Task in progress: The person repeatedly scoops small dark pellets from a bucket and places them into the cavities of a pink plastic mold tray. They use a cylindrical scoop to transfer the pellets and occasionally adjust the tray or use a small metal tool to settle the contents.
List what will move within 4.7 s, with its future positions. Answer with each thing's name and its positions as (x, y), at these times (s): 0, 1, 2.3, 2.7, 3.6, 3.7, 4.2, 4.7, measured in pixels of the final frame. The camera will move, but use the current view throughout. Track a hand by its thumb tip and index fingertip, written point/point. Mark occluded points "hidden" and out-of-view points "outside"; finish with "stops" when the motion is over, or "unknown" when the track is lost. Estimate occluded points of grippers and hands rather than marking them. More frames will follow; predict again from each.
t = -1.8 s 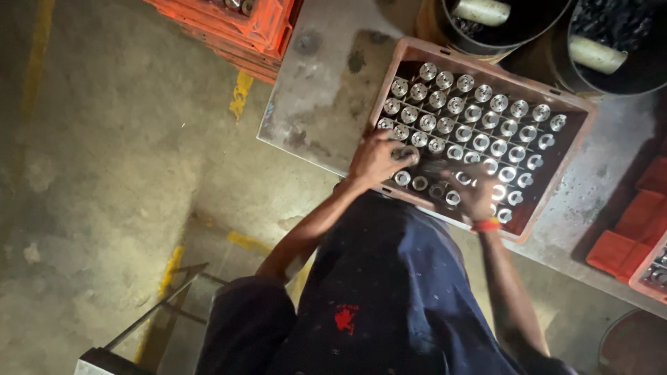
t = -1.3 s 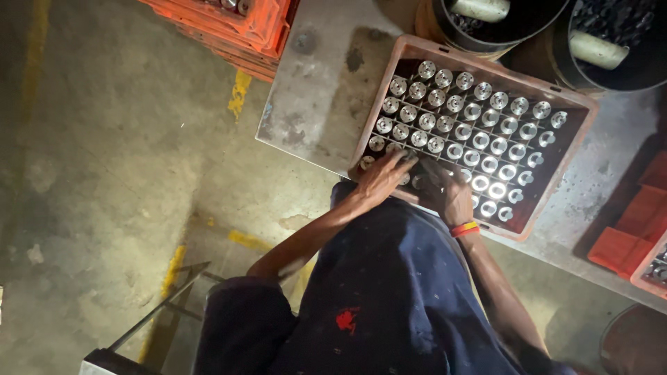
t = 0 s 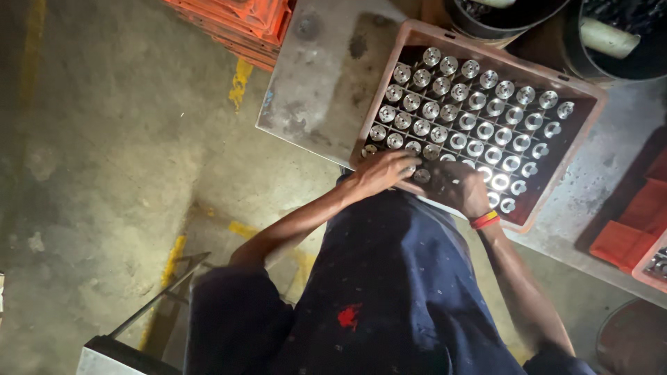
steel cylinder: (495, 107) (533, 133) (497, 107) stops
steel cylinder: hidden hidden (454, 130) (437, 132) hidden hidden hidden hidden
steel cylinder: hidden hidden (492, 143) (479, 152) hidden hidden hidden hidden
steel cylinder: hidden hidden hidden hidden hidden (482, 176) (496, 179) (468, 173)
left hand: (411, 170)/(417, 160) (487, 89)/(477, 85) (462, 134)/(461, 110) (453, 147)/(448, 129) (433, 164)/(452, 147) (435, 166)/(443, 149) (446, 151)/(440, 146) (436, 181)/(453, 165)
right hand: (438, 175)/(438, 163) (533, 124)/(535, 112) (489, 143)/(509, 131) (475, 152)/(480, 145) (481, 171)/(487, 155) (476, 175)/(482, 162) (521, 175)/(519, 165) (466, 189)/(474, 167)

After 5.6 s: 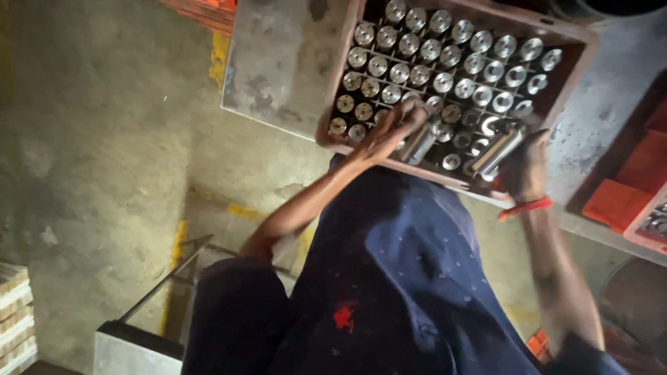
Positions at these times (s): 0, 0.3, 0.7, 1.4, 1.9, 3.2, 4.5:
steel cylinder: (419, 143) (407, 150) hidden hidden hidden hidden hidden
steel cylinder: (496, 152) (444, 158) hidden hidden hidden hidden hidden
steel cylinder: (516, 76) (516, 76) (516, 76) (536, 81) (514, 85) (512, 79) (512, 79)
left hand: (423, 127)/(423, 118) (413, 157)/(419, 142) (451, 112)/(454, 100) (501, 68)/(487, 55) (479, 91)/(498, 64) (454, 117)/(482, 98) (447, 145)/(449, 127)
right hand: (518, 132)/(515, 127) (448, 167)/(449, 148) (506, 115)/(511, 102) (536, 79)/(547, 69) (511, 99)/(526, 80) (510, 125)/(518, 109) (479, 153)/(487, 139)

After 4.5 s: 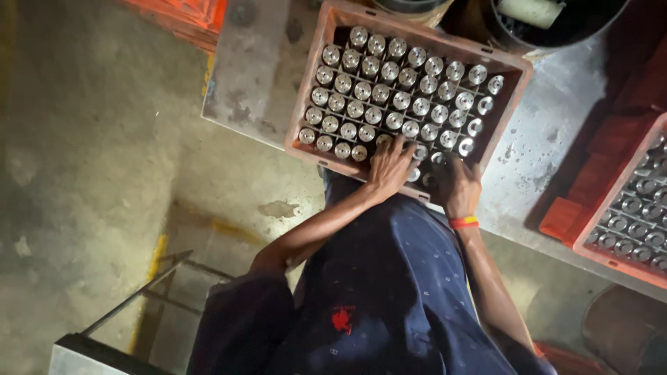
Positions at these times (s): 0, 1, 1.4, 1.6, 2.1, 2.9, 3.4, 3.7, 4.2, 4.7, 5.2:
steel cylinder: hidden hidden hidden (440, 184) (468, 179) (429, 183) stops
steel cylinder: hidden hidden hidden hidden hidden (459, 159) (457, 135) (462, 163) hidden hidden hidden
steel cylinder: hidden hidden hidden hidden hidden (449, 184) (468, 201) (449, 188) stops
steel cylinder: (466, 146) (466, 146) (466, 146) (466, 146) (466, 146) hidden hidden hidden hidden (501, 166) (464, 151)
left hand: (414, 162)/(416, 145) (403, 167)/(426, 157) (407, 172)/(425, 163) (414, 171)/(419, 165) (420, 171)/(423, 162) (465, 157)/(470, 156) (469, 139)/(467, 139) (473, 168)/(483, 160) (474, 125)/(471, 114) (479, 103)/(487, 99) (473, 123)/(486, 110)
right hand: (441, 169)/(447, 156) (453, 181)/(462, 167) (436, 188)/(438, 172) (432, 186)/(429, 177) (453, 179)/(457, 167) (448, 195)/(442, 170) (471, 188)/(478, 173) (451, 199)/(448, 180) (473, 140)/(475, 133) (504, 159)/(499, 152) (457, 173)/(469, 149)

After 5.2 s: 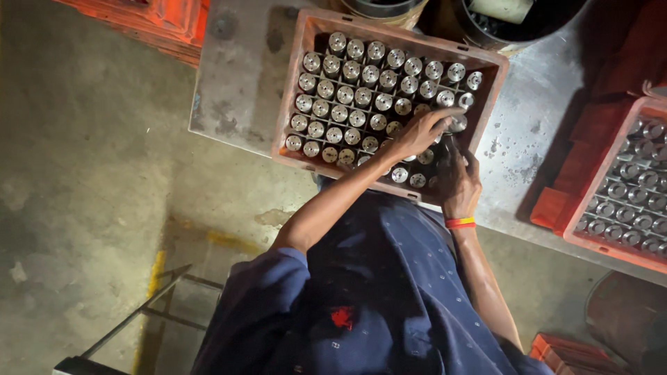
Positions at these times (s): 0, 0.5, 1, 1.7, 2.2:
steel cylinder: (466, 101) (468, 101) (504, 108) (466, 109) hidden
left hand: (456, 119)/(469, 106) (448, 153)/(458, 138) (443, 152)/(448, 126) (341, 139)/(339, 129) (291, 122)/(265, 109)
right hand: (445, 170)/(454, 145) (463, 98)/(478, 86) (524, 104)/(524, 96) (468, 124)/(472, 101) (405, 107)/(424, 72)

